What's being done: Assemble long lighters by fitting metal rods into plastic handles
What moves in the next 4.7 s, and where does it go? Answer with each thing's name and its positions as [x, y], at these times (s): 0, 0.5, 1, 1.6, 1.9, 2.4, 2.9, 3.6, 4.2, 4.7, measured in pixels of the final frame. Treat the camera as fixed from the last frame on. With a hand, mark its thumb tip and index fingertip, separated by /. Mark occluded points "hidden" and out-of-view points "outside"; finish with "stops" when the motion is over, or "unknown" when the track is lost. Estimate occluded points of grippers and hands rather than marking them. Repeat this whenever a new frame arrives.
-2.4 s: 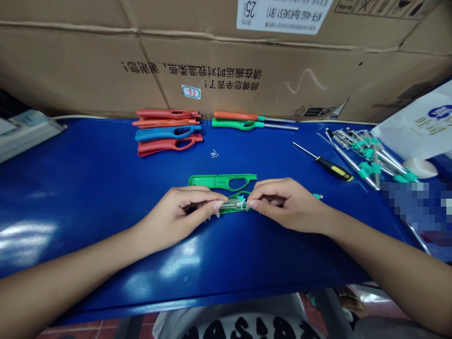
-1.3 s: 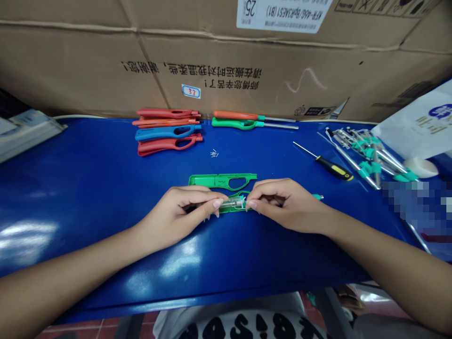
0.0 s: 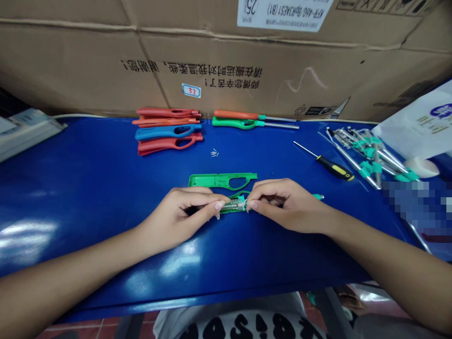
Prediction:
clear lighter fuel cartridge: [230, 204] [230, 204] [230, 201] [229, 200] [229, 201] [228, 198] [229, 200] [224, 215] [220, 216] [225, 214]
left hand: [225, 206]/[235, 208] [226, 205]/[238, 207] [223, 203]/[231, 204] [222, 202]/[231, 205] [223, 201]/[231, 204] [221, 200]/[230, 200] [223, 202]/[228, 212] [218, 217]/[229, 216] [219, 229]/[224, 221] [220, 225]/[225, 219]
right hand: [247, 204]/[251, 214] [246, 204]/[249, 214] [248, 202]/[248, 208] [246, 199]/[245, 203] [244, 199]/[244, 206] [247, 199]/[246, 201] [245, 199]/[245, 203] [249, 203]/[246, 203] [249, 207]/[244, 204] [243, 208]/[244, 200]

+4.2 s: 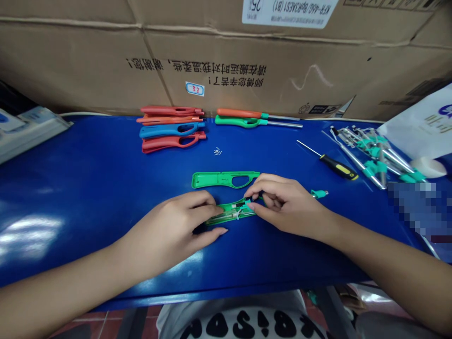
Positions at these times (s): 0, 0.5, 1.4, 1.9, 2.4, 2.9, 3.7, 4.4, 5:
metal rod with teal collar: [291, 200] [292, 198] [277, 204] stops
clear lighter fuel cartridge: [222, 214] [228, 211] [225, 208] [223, 207] [223, 206] [222, 206] [219, 209] [220, 206] [220, 204]
left hand: [222, 227]/[227, 218] [223, 223]/[228, 216] [222, 218]/[230, 205] [219, 219]/[245, 210] [219, 219]/[244, 210] [222, 218]/[237, 210] [220, 214]/[233, 205] [221, 220]/[241, 215] [223, 218]/[241, 214]
right hand: [251, 205]/[246, 202] [245, 206]/[247, 198] [260, 206]/[260, 209] [260, 206]/[257, 212] [262, 204]/[257, 209] [265, 205]/[260, 210] [263, 205]/[262, 210] [261, 206]/[259, 214] [261, 206]/[257, 215]

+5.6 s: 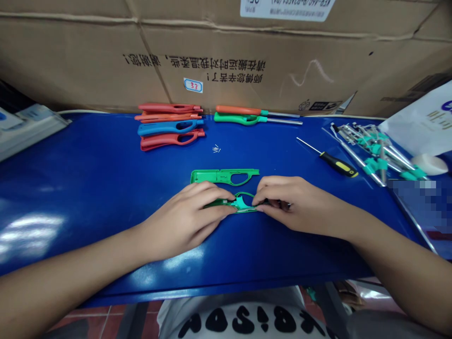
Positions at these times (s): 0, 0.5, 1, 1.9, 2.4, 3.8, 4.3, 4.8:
green handle cover half: [224, 176] [224, 176] [225, 176] [263, 163] [239, 197] stops
metal rod with teal collar: [277, 204] [276, 204] [275, 205] [282, 200] [322, 192] stops
left hand: [222, 217]/[239, 211] [222, 217]/[239, 211] [220, 215]/[232, 200] [217, 210]/[220, 205] [220, 210]/[230, 191] stops
right hand: [262, 206]/[254, 212] [259, 206]/[255, 210] [265, 184]/[250, 184] [268, 174]/[266, 159] [255, 206]/[243, 189] stops

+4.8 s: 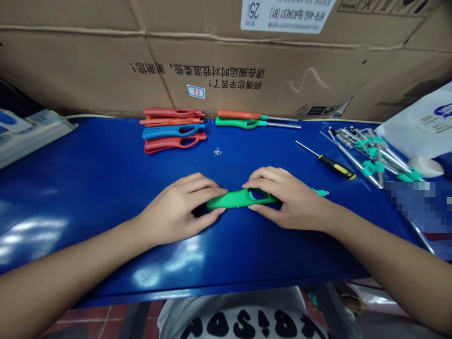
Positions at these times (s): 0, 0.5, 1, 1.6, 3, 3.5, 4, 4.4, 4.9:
green lighter handle half with trigger: [237, 205] [237, 206] [237, 207] [237, 206] [235, 200] [235, 199] [233, 192] [239, 194] [236, 198]
green handle cover half: [239, 198] [239, 198] [240, 199] [238, 199] [235, 195] [235, 195] [233, 189] [237, 190] [236, 193]
metal rod with teal collar: [319, 193] [320, 194] [325, 199] [319, 194] [317, 191] [325, 189] [322, 177] [329, 182] [329, 192]
left hand: [221, 209]/[231, 195] [222, 209]/[231, 195] [224, 210]/[233, 197] [222, 210]/[229, 199] [220, 206]/[226, 193] [221, 207]/[227, 198] [219, 204]/[225, 196] [225, 208]/[223, 202] [226, 197]/[227, 196]
right hand: [253, 206]/[243, 192] [252, 205]/[243, 193] [251, 208]/[243, 193] [250, 206]/[239, 193] [251, 203]/[241, 195] [254, 201]/[251, 196] [259, 194]/[261, 191] [261, 194]/[258, 193] [252, 210]/[241, 188]

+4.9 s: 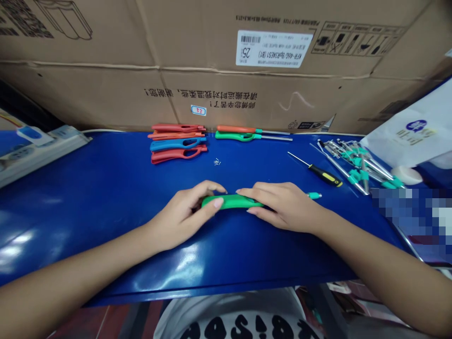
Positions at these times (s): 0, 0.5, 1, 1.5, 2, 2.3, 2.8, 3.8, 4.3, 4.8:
green lighter handle half with trigger: [233, 202] [231, 220] [227, 207] [231, 207] [222, 200] [212, 185] [221, 194] [226, 200] [231, 195] [229, 195]
green handle cover half: [233, 199] [231, 217] [227, 204] [231, 210] [222, 202] [213, 188] [221, 198] [226, 204] hidden hidden
metal rod with teal collar: [313, 196] [312, 204] [290, 201] [273, 199] [258, 196] [259, 179] [255, 190] [265, 192] [274, 184] [282, 184]
black and yellow screwdriver: [316, 170] [316, 170] [316, 170] [316, 170] [316, 170] [316, 170] [316, 170] [316, 170] [316, 170] [284, 170]
left hand: [224, 201]/[225, 201] [232, 230]/[230, 220] [219, 218]/[221, 204] [221, 214]/[227, 203] [213, 204]/[219, 195] [202, 192]/[207, 184] [210, 202]/[215, 195] [221, 210]/[228, 197] [217, 206]/[221, 191] [214, 207]/[220, 193]
right hand: [248, 213]/[238, 195] [246, 223]/[242, 220] [254, 209]/[259, 210] [250, 214]/[256, 211] [258, 199]/[260, 188] [275, 184]/[275, 178] [257, 194]/[255, 192] [253, 196]/[253, 197] [263, 192]/[262, 184] unknown

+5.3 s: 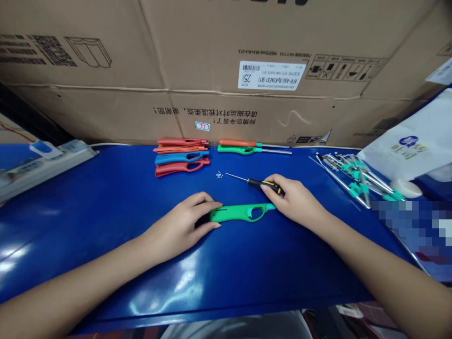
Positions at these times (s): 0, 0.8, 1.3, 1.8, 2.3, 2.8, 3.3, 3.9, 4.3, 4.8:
green lighter handle half with trigger: [238, 213] [244, 215] [250, 222] stops
metal rod with teal collar: [274, 206] [290, 203] [284, 210] hidden hidden hidden hidden hidden hidden hidden
black and yellow screwdriver: [257, 183] [272, 174] [272, 177] [262, 187] [260, 188] [257, 189] [258, 188] [262, 189] [261, 189] [259, 195]
small silver screw: hidden [230, 179] [231, 213] [226, 218] [225, 218] [219, 211] [219, 209] [221, 213] [222, 215] [223, 222]
left hand: [220, 222]/[228, 208] [229, 231]/[234, 211] [232, 240]/[238, 213] [225, 224]/[229, 216] [225, 223]/[227, 223] [222, 208]/[225, 212] [221, 205]/[224, 212] [223, 215]/[227, 210] [226, 220]/[224, 219] [225, 226]/[226, 225]
right hand: [262, 187]/[262, 189] [282, 169]/[282, 173] [290, 144]/[278, 165] [269, 163]/[267, 177] [268, 164]/[266, 178] [271, 167]/[268, 178] [273, 165]/[270, 177] [277, 163]/[274, 177] [275, 164]/[272, 178] [270, 171]/[269, 183]

